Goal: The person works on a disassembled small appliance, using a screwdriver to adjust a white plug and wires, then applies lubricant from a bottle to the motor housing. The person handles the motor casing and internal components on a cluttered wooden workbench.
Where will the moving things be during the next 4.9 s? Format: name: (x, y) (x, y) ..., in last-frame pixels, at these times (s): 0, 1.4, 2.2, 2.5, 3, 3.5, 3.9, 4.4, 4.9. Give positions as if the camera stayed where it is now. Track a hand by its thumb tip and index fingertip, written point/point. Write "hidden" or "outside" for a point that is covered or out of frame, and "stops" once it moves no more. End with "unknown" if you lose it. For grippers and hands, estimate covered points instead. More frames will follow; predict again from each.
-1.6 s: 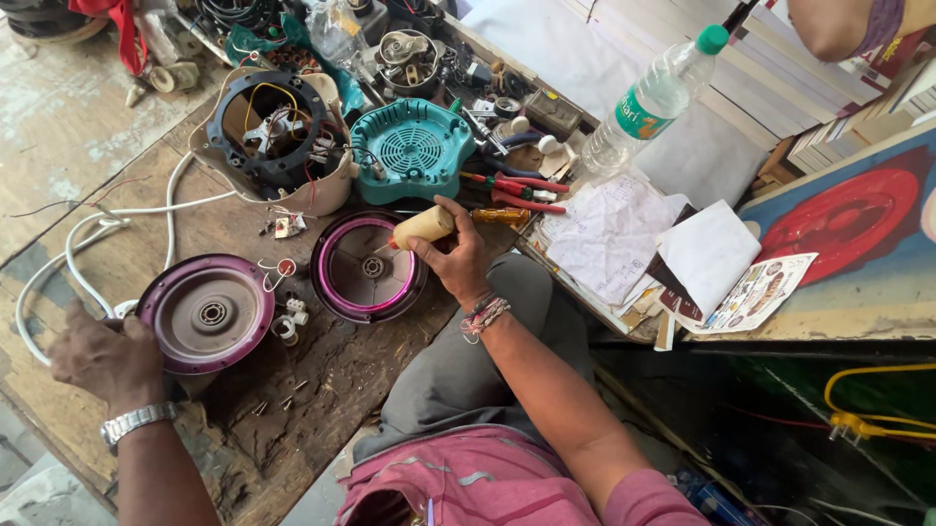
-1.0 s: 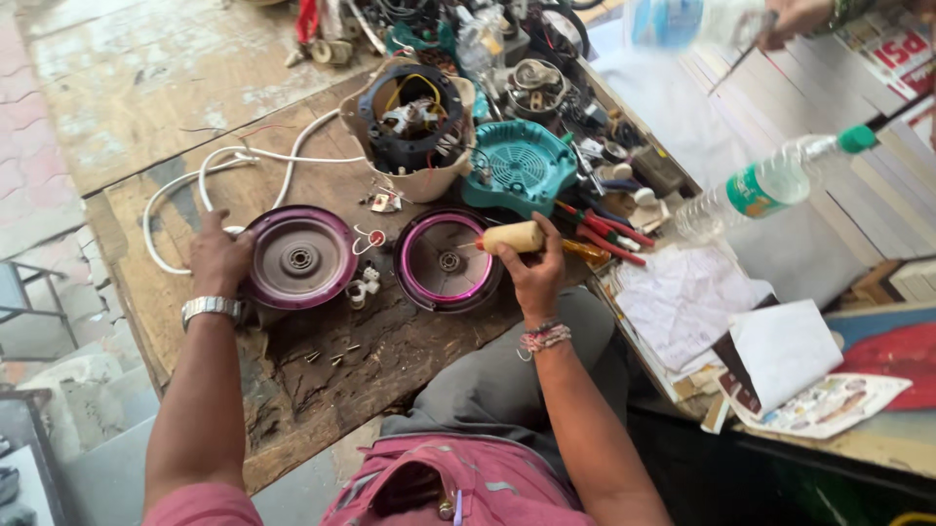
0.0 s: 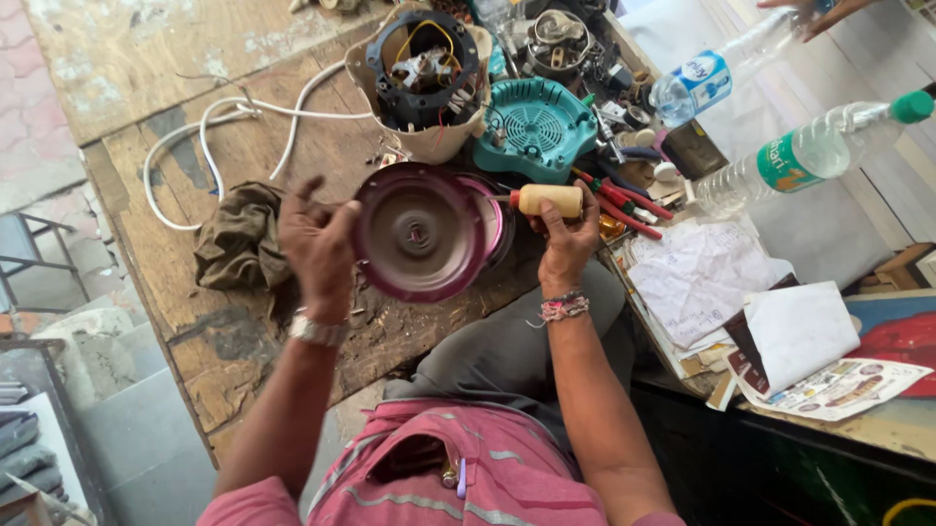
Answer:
small yellowish oil bottle with red nozzle: (548, 200) (509, 215) (509, 215) (510, 216) (507, 223) (501, 223) (499, 220) (502, 216) (507, 215)
round maroon jar base disc: (417, 234) (462, 223) stops
left hand: (348, 203)/(322, 177) (463, 258)/(453, 222) (466, 256)/(456, 219) (466, 256)/(456, 219) (464, 259)/(453, 227) (464, 265)/(448, 233) (465, 267)/(448, 237) (465, 267)/(449, 239) (458, 263)/(448, 234)
right hand: (548, 202)/(576, 182) (499, 228)/(532, 192) (501, 226)/(532, 193) (502, 226)/(532, 194) (499, 231)/(526, 199) (494, 232)/(521, 199) (493, 232)/(519, 198) (497, 228)/(523, 196) (500, 224)/(528, 192)

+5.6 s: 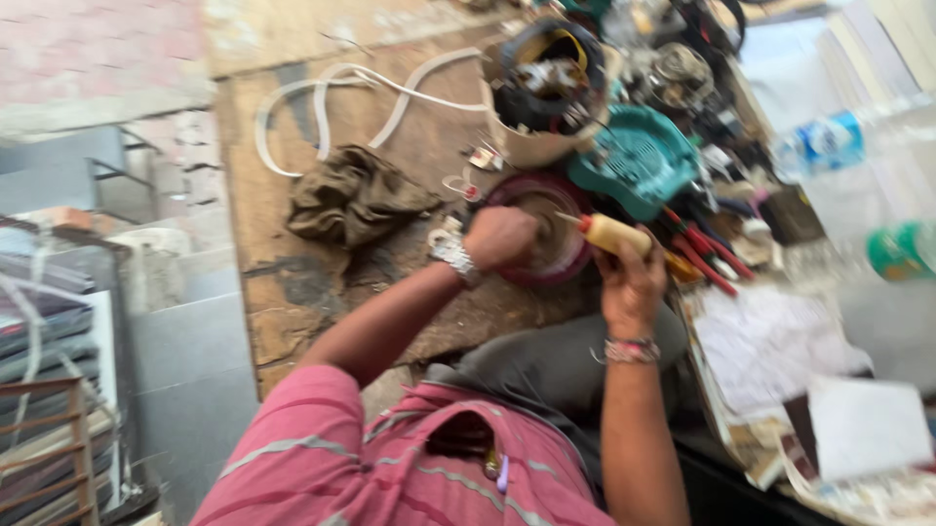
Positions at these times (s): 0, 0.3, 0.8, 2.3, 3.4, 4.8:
small yellowish oil bottle with red nozzle: (614, 237) (636, 230) (617, 252) (602, 255) stops
round maroon jar base disc: (537, 229) (540, 228) (529, 231) (511, 228) (496, 255) (503, 263)
left hand: (532, 245)/(524, 243) (557, 246)/(531, 242) (556, 240)/(508, 256) (468, 186)/(511, 235) (467, 207)/(495, 266) (481, 236)/(508, 272)
right hand: (626, 245)/(643, 227) (640, 248)/(654, 230) (599, 262)/(634, 242) (531, 296)/(544, 261) (537, 261)/(501, 305) (517, 279)/(518, 241)

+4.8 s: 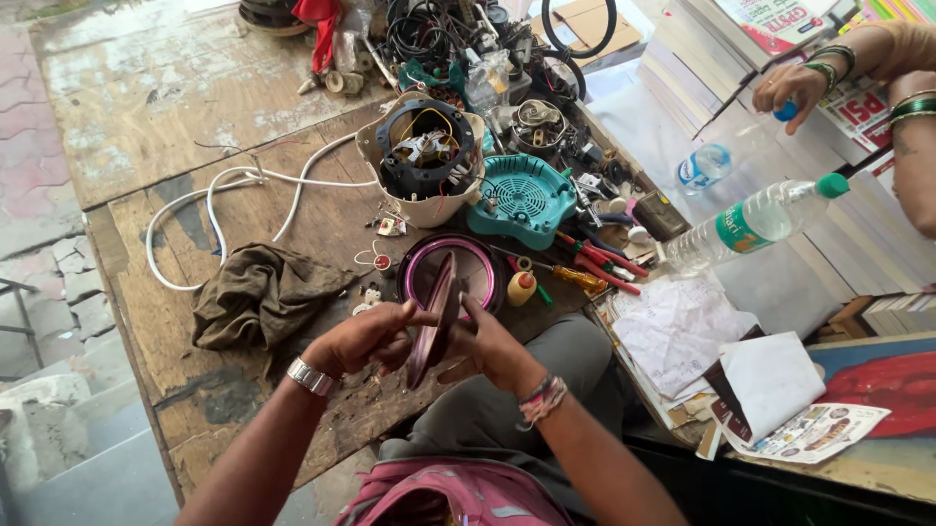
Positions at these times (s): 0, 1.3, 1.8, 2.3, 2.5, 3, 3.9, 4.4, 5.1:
round maroon jar base disc: (434, 319) (419, 295) (417, 295) (416, 292) stops
left hand: (407, 299)/(442, 325) (375, 257)/(419, 314) (374, 256)/(416, 314) (371, 253)/(416, 309) (374, 254)/(422, 307) (374, 255)/(421, 309) (367, 253)/(425, 298) (365, 254)/(425, 292) (363, 254)/(420, 291)
right hand: (450, 331)/(444, 293) (492, 340)/(463, 349) (492, 341)/(465, 346) (492, 338)/(465, 343) (492, 339)/(466, 343) (491, 337)/(468, 332) (468, 358)/(477, 318) (462, 348)/(466, 331) (460, 350)/(464, 336)

